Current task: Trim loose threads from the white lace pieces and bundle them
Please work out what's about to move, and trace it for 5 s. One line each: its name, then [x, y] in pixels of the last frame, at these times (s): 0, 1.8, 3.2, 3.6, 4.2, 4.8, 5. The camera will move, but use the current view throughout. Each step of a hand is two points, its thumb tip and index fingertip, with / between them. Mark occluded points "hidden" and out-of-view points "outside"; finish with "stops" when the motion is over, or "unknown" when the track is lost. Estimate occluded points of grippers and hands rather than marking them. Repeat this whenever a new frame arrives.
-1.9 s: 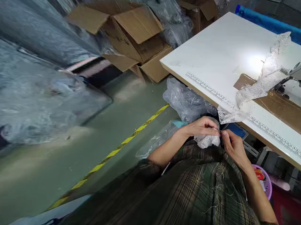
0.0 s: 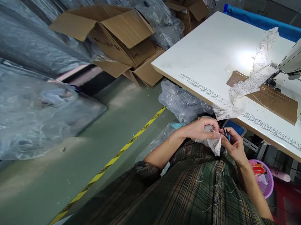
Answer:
blue-handled thread snips: [227, 134] [226, 138] hidden [267, 120] [240, 95] [214, 71] [216, 65]
stack of white lace pieces: [210, 137] [205, 131] [203, 73] [203, 73] [203, 73] [202, 69] [200, 69]
left hand: [222, 139]/[216, 136] [209, 129]/[209, 115] [188, 75]/[190, 75] [192, 127]/[189, 135] [183, 121]/[183, 126] [206, 102]/[206, 103] [199, 114]/[203, 118]
right hand: [218, 136]/[219, 134] [221, 132]/[222, 144] unknown

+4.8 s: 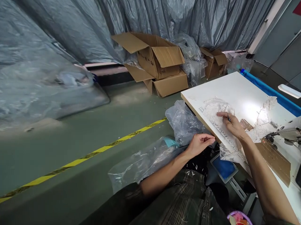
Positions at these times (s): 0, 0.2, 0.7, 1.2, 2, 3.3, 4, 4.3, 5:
blue-handled thread snips: [229, 117] [231, 113] [255, 116] [272, 190] [227, 188] [213, 175] [220, 171] [228, 162] [223, 200]
long chain of white lace pieces: [259, 130] [259, 130] [259, 130] [257, 134] [254, 136] [251, 133] [251, 131] [251, 131] [251, 139]
small bunch of white lace pieces: hidden hidden hidden hidden [207, 172] [199, 184] [199, 181] [201, 181] [216, 191]
left hand: [216, 141]/[214, 139] [212, 154]/[211, 157] [210, 156]/[211, 152] [229, 161]/[221, 159] [204, 185]/[202, 191] [211, 180]/[209, 178] [211, 177]/[207, 176] [210, 180]/[207, 179] [224, 185]/[218, 183]
right hand: [223, 119]/[215, 114] [225, 117]/[217, 114] [243, 115]/[235, 110] [256, 177]/[246, 175] [216, 179]/[210, 185] [214, 172]/[210, 185] [220, 170]/[215, 170] [223, 157]/[222, 153] [213, 193]/[215, 194]

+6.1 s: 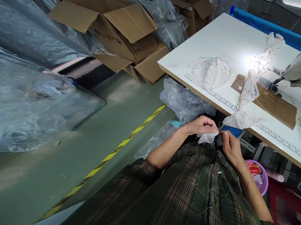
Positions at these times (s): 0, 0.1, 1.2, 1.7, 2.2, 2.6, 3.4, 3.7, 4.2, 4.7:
blue-handled thread snips: [220, 133] [220, 132] [224, 128] [217, 135] [218, 133] [215, 130] [233, 151] [220, 142] [221, 146] [223, 136]
long chain of white lace pieces: [250, 89] [250, 89] [249, 88] [249, 88] [249, 88] [249, 88] [250, 94] [256, 83] [257, 80] [257, 80]
small bunch of white lace pieces: [207, 137] [207, 137] [205, 137] [207, 141] [204, 136] [205, 133] [201, 126] [206, 127] [206, 139] [206, 139]
left hand: [218, 133]/[216, 134] [218, 134]/[215, 134] [210, 136]/[210, 133] [209, 138]/[206, 135] [208, 132]/[205, 128] [206, 133]/[206, 125] [219, 138]/[217, 140] [207, 141]/[204, 143] [217, 138]/[219, 138] [217, 138]/[216, 138]
right hand: [223, 131]/[217, 137] [221, 131]/[217, 138] [217, 126]/[217, 127] [208, 137]/[207, 138] [207, 134]/[207, 134] [207, 130]/[205, 131] [224, 145]/[219, 139] [211, 139]/[211, 141] [214, 144]/[214, 150] [226, 136]/[218, 145]

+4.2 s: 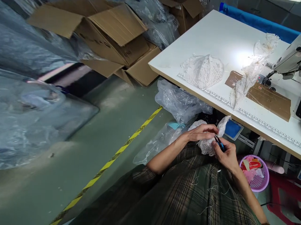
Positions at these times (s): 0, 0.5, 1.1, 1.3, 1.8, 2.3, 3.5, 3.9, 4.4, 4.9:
blue-handled thread snips: [220, 144] [221, 133] [217, 134] [216, 133] [234, 131] [233, 126] [220, 131] [227, 133] [232, 134] [227, 138]
long chain of white lace pieces: [249, 75] [249, 75] [249, 75] [249, 75] [249, 75] [249, 75] [247, 83] stops
small bunch of white lace pieces: [203, 137] [204, 138] [203, 137] [201, 137] [201, 133] [201, 133] [210, 140] [211, 141] [201, 130] [213, 142]
left hand: [215, 136]/[218, 135] [215, 136]/[214, 136] [215, 134]/[213, 136] [214, 134]/[211, 136] [218, 122]/[216, 113] [219, 132]/[219, 130] [219, 133]/[216, 133] [219, 133]/[216, 134] [200, 137]/[203, 131] [219, 136]/[218, 129]
right hand: [213, 142]/[212, 148] [224, 133]/[217, 142] [218, 132]/[216, 142] [214, 131]/[215, 140] [227, 128]/[225, 132] [225, 123]/[222, 125] [222, 131]/[218, 138] [219, 131]/[218, 132] [224, 134]/[223, 137] [218, 137]/[217, 136]

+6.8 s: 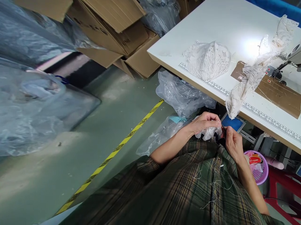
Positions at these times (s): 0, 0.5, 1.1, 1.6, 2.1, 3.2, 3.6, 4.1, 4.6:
blue-handled thread snips: [225, 128] [228, 130] [293, 108] stops
small bunch of white lace pieces: [209, 132] [210, 132] [209, 130] [202, 126] [207, 132] [213, 135] [208, 128] [212, 127] [201, 133]
left hand: [223, 126]/[219, 127] [222, 127]/[219, 127] [212, 117]/[211, 123] [201, 125]/[201, 118] [216, 135]/[218, 127] [219, 134]/[216, 131] [217, 125]/[213, 123] [217, 124]/[212, 115] [206, 127]/[205, 121]
right hand: [228, 127]/[221, 137] [239, 125]/[231, 131] [213, 129]/[212, 124] [230, 122]/[229, 121] [222, 126]/[220, 126] [217, 134]/[217, 136] [220, 126]/[221, 127] [224, 125]/[225, 120] [204, 133]/[204, 131]

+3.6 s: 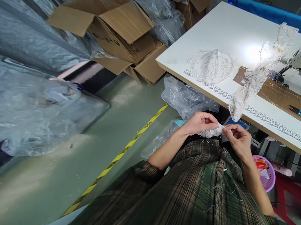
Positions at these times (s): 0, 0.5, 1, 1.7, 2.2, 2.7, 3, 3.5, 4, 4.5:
blue-handled thread snips: [296, 111] [296, 111] [296, 111] [296, 111] outside [235, 141] [235, 144] [230, 132] [227, 130] [235, 134]
small bunch of white lace pieces: [212, 131] [215, 130] [204, 136] [210, 129] [208, 127] [208, 127] [208, 127] [211, 132] [210, 132] [206, 128]
left hand: [220, 127]/[216, 125] [221, 126]/[216, 118] [210, 129]/[208, 124] [219, 119]/[220, 110] [222, 119]/[223, 121] [219, 152]/[221, 145] [229, 138]/[230, 135] [226, 133]/[225, 133] [226, 132]/[223, 135] [217, 135]/[217, 130]
right hand: [223, 129]/[225, 130] [227, 127]/[228, 122] [208, 135]/[208, 133] [280, 122]/[275, 113] [288, 115]/[282, 110] [219, 138]/[223, 144] [222, 142]/[222, 146] [231, 132]/[224, 136] [227, 129]/[225, 140] [226, 130]/[230, 130]

